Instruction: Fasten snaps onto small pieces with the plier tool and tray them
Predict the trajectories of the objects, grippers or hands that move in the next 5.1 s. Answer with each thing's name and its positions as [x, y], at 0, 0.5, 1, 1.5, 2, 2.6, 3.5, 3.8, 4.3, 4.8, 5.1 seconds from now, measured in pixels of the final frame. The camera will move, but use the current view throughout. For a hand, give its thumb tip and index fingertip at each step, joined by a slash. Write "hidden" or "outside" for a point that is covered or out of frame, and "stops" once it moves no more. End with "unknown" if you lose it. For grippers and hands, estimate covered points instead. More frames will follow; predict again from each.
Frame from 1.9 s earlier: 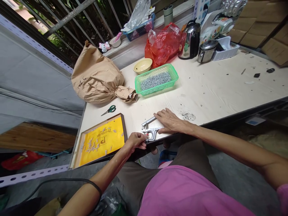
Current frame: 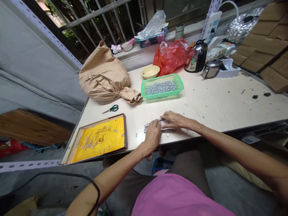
silver snap pliers: [160, 125] [152, 131] [154, 131] [154, 131] [151, 130] [153, 130] [155, 132] [153, 131] [153, 131] [153, 130] [153, 133]
small metal piece: hidden hidden hidden hidden hidden hidden hidden [122, 132] [146, 136] [148, 137] [149, 140]
left hand: [162, 131]/[162, 125] [171, 139]/[171, 135] [150, 136]/[146, 138] [133, 132]/[133, 133] [132, 133]/[134, 134] [137, 83]/[139, 80] [113, 134]/[114, 136] [122, 133]/[122, 134] [148, 135]/[146, 138] [150, 136]/[148, 139] [151, 139]/[149, 142]
right hand: [163, 126]/[162, 121] [162, 117]/[162, 117] [163, 116]/[162, 118] [164, 116]/[163, 118] [161, 116]/[160, 117] [163, 117]/[161, 118] [162, 119]/[162, 119] [162, 117]/[162, 118] stops

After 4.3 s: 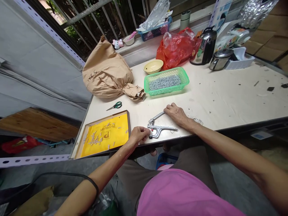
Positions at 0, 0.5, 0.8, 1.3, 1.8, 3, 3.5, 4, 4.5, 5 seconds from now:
silver snap pliers: [157, 127] [157, 126] [157, 129] [158, 129] [157, 129] [152, 123] [155, 128] stops
left hand: [152, 131]/[150, 134] [154, 132]/[152, 134] [155, 135]/[153, 138] [155, 136]/[152, 138] [155, 132]/[152, 133] [166, 132]/[167, 125] [144, 130]/[146, 125] [127, 130]/[129, 130] [126, 131]/[126, 133] [141, 136]/[145, 136]
right hand: [168, 112]/[167, 113] [168, 111]/[166, 113] [167, 113]/[166, 115] [164, 121]/[167, 120] [167, 133]/[168, 124] [162, 119]/[161, 116] [160, 113]/[159, 115] stops

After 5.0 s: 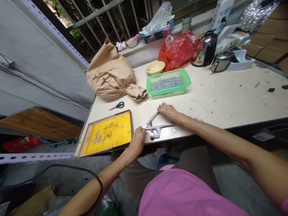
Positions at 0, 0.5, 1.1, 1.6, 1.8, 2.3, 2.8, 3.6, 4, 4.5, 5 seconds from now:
silver snap pliers: [156, 126] [156, 126] [156, 126] [157, 128] [158, 128] [162, 126] [164, 128] [162, 129] [157, 130] [170, 116] [176, 115]
small metal piece: hidden [151, 133] [152, 134] [153, 136] [152, 136] hidden hidden hidden hidden [158, 134] hidden
left hand: [143, 134]/[147, 135] [153, 132]/[150, 135] [155, 134]/[152, 137] [156, 136]/[153, 138] [157, 136]/[153, 138] [162, 133]/[162, 122] [164, 130]/[164, 129] [163, 133]/[164, 132] [138, 122]/[140, 123] [150, 135]/[149, 135] [162, 131]/[158, 129]
right hand: [162, 111]/[161, 113] [162, 111]/[160, 113] [162, 111]/[160, 113] [164, 131]/[163, 117] [168, 133]/[165, 119] [168, 131]/[166, 123] [166, 131]/[166, 129] [162, 116]/[163, 117] [169, 116]/[169, 117] [188, 107]/[187, 108] [196, 109]/[194, 109]

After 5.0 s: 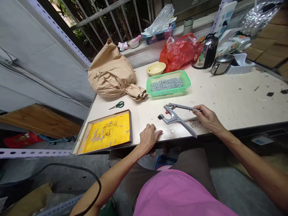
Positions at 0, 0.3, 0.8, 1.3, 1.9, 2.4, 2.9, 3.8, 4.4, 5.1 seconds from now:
silver snap pliers: [175, 116] [174, 118] [175, 118] [175, 122] [160, 127] [161, 128] [160, 124] [161, 125] stops
left hand: [160, 132]/[156, 130] [156, 131]/[158, 131] [156, 136]/[157, 139] [158, 75]/[159, 74] [113, 128]/[116, 127] [119, 129]/[121, 132] [153, 128]/[152, 131] [159, 132]/[156, 135] [160, 134]/[156, 138] [160, 134]/[155, 137]
right hand: [194, 111]/[192, 111] [194, 112]/[192, 112] [196, 113]/[194, 113] [196, 116]/[193, 117] [174, 115]/[174, 115] [170, 114]/[170, 116] [167, 110]/[166, 111] [164, 111]/[164, 113] [165, 113]/[164, 114] [168, 131]/[166, 117]

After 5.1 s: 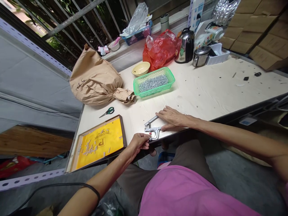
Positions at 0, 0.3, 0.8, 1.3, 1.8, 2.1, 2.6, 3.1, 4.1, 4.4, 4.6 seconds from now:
silver snap pliers: [153, 127] [155, 129] [157, 128] [170, 124] [167, 121] [165, 121] [152, 124] [133, 139] [127, 137] [133, 133] [133, 132]
left hand: [153, 135]/[149, 139] [152, 135]/[149, 139] [156, 131]/[155, 122] [156, 124]/[158, 116] [157, 123]/[157, 115] [157, 122]/[155, 117] [157, 127]/[155, 120] [168, 140]/[165, 130] [120, 139]/[121, 140] [117, 136]/[118, 136] [125, 133]/[127, 131]
right hand: [161, 130]/[157, 117] [162, 129]/[158, 117] [161, 129]/[154, 117] [158, 126]/[157, 114] [158, 125]/[160, 118] [156, 123]/[159, 119] [158, 127]/[158, 120] [152, 115]/[154, 115] [155, 127]/[152, 126] [156, 125]/[155, 126] [158, 125]/[155, 125]

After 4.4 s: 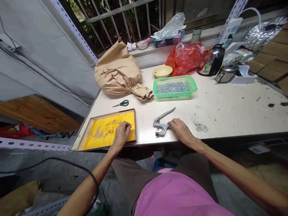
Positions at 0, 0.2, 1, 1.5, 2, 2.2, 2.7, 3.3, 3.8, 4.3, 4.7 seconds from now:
silver snap pliers: [162, 124] [163, 123] [171, 113] [171, 113] [171, 113] [171, 113] [171, 113] [168, 115] [170, 118] [168, 125] [170, 128]
small metal piece: hidden hidden hidden hidden hidden hidden hidden [158, 121] [159, 125] [158, 133] [159, 136]
left hand: [131, 126]/[131, 127] [141, 125]/[142, 124] [155, 123]/[152, 124] [151, 123]/[148, 125] [151, 121]/[149, 122] [151, 120]/[148, 121] [147, 119]/[144, 120] [160, 118]/[156, 122] [163, 123]/[158, 127] [162, 133]/[158, 136] [163, 135]/[157, 139]
right hand: [171, 126]/[168, 126] [173, 126]/[169, 125] [163, 129]/[159, 128] [162, 134]/[159, 135] [162, 115]/[161, 116] [155, 129]/[154, 127] [156, 128]/[153, 128] [173, 121]/[169, 121] [173, 123]/[170, 124] [172, 130]/[169, 130] [170, 133]/[164, 116]

